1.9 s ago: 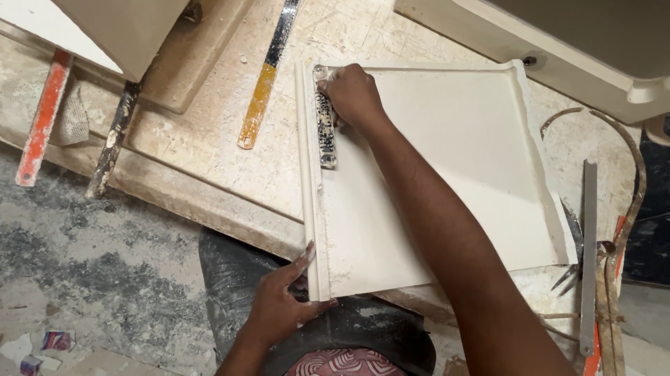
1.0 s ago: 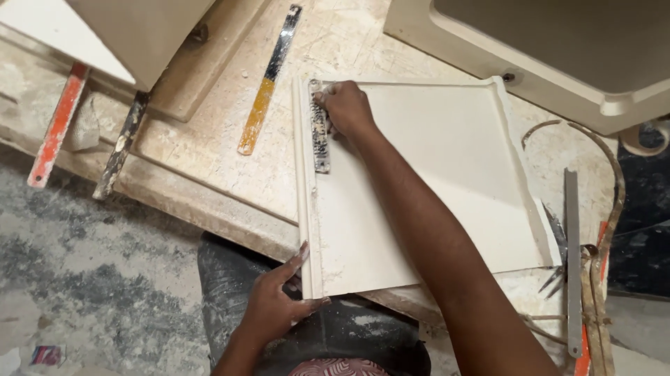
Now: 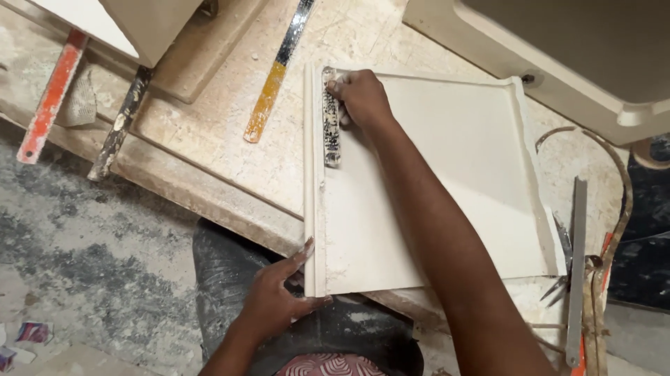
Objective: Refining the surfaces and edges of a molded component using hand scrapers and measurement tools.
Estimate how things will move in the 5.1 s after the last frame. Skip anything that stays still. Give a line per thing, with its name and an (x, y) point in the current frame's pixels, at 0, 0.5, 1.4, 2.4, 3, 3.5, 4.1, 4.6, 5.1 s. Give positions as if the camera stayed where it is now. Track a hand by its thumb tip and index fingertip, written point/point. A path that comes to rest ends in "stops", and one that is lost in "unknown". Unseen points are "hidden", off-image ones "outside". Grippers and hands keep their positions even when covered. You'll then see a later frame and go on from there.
short black-speckled scraper blade: (331, 119) (335, 120) (332, 170) (338, 259) (401, 215) (429, 203) (446, 210) stops
long yellow and black hacksaw blade: (278, 66) (278, 66) (278, 66) (278, 66) (254, 54) (265, 38) (348, 153) (338, 153) (336, 155)
left hand: (329, 301)/(312, 236) (330, 304)/(315, 239) (334, 303)/(315, 237) (320, 304)/(312, 240) (235, 159)/(219, 142) (241, 116)/(239, 125) (324, 290)/(314, 259) (319, 307)/(292, 260) (315, 307)/(300, 266)
right hand: (328, 81)/(332, 97) (332, 82)/(339, 98) (328, 134)/(332, 154) (336, 223)/(337, 242) (403, 187)/(409, 201) (408, 205)/(400, 201) (337, 158)/(341, 156) (332, 149)/(332, 142) (323, 122)/(325, 119)

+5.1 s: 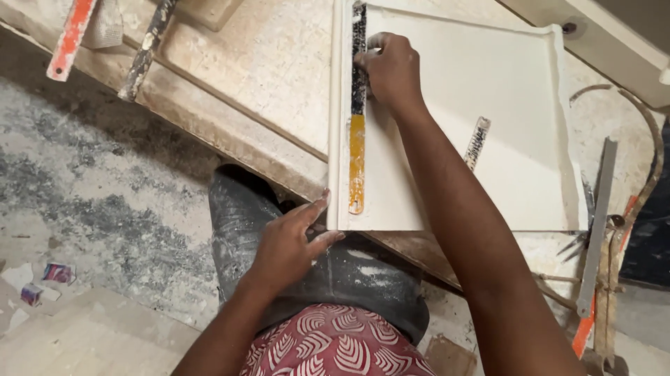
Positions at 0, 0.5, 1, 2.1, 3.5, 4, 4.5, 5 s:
long yellow and black hacksaw blade: (358, 113) (359, 118) (365, 104) (373, 109) (388, 136) (373, 110) (372, 93) (378, 91)
right hand: (358, 54)/(360, 52) (361, 52)/(359, 62) (363, 42)/(364, 48) (360, 50)/(359, 56) (362, 77)/(361, 85) (357, 52)/(360, 62) (362, 48)/(362, 55) (362, 49)/(362, 57)

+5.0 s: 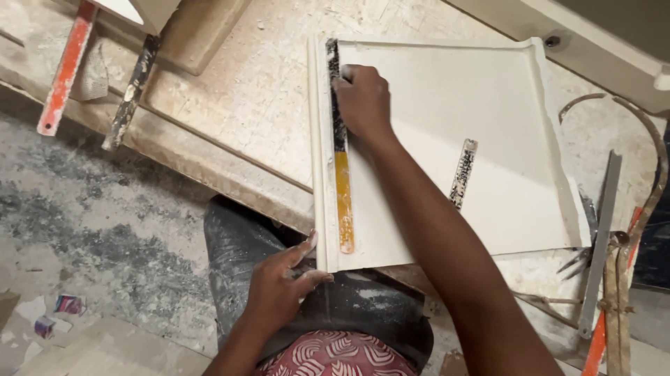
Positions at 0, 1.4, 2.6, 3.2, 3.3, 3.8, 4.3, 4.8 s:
short black-speckled scraper blade: (462, 178) (462, 178) (462, 178) (462, 178) (462, 178) (426, 153) outside outside
long yellow and black hacksaw blade: (340, 149) (334, 143) (316, 151) (257, 81) stops
left hand: (327, 277)/(313, 234) (320, 268)/(311, 229) (309, 261)/(301, 228) (318, 265)/(302, 222) (320, 262)/(307, 221) (285, 101)/(274, 76) (286, 95)/(274, 70) (294, 96)/(279, 74)
right hand: (336, 80)/(338, 88) (329, 55)/(329, 68) (317, 49)/(318, 57) (455, 134)/(469, 147) (463, 168)/(478, 185) (434, 169)/(442, 165) (347, 27)/(347, 21) (328, 37)/(334, 36)

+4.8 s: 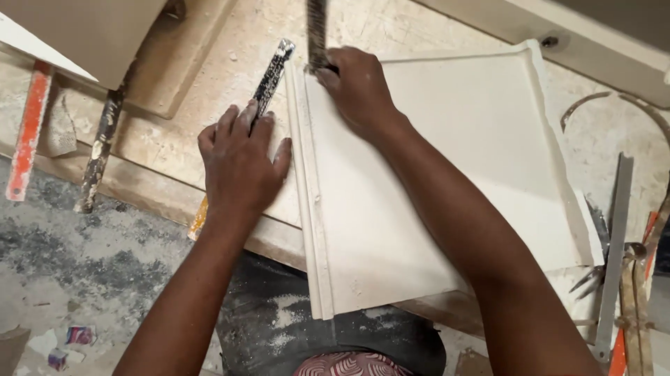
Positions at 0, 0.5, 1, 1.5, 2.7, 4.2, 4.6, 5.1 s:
short black-speckled scraper blade: (316, 29) (303, 38) (307, 61) (298, 82) (314, 195) (481, 170) stops
long grey metal strip: (613, 259) (613, 259) (613, 259) (613, 259) (613, 259) (631, 270) (599, 179) (426, 80)
left hand: (284, 145)/(266, 120) (299, 156)/(296, 124) (302, 152)/(299, 116) (303, 152)/(299, 118) (306, 147)/(302, 108) (286, 153)/(291, 144) (303, 145)/(298, 109) (301, 142)/(296, 107)
right hand: (318, 73)/(324, 71) (312, 70)/(320, 64) (314, 86)/(320, 80) (319, 129)/(322, 124) (337, 227)/(347, 234) (605, 275)/(627, 263) (584, 252)/(609, 219) (449, 94)/(445, 76)

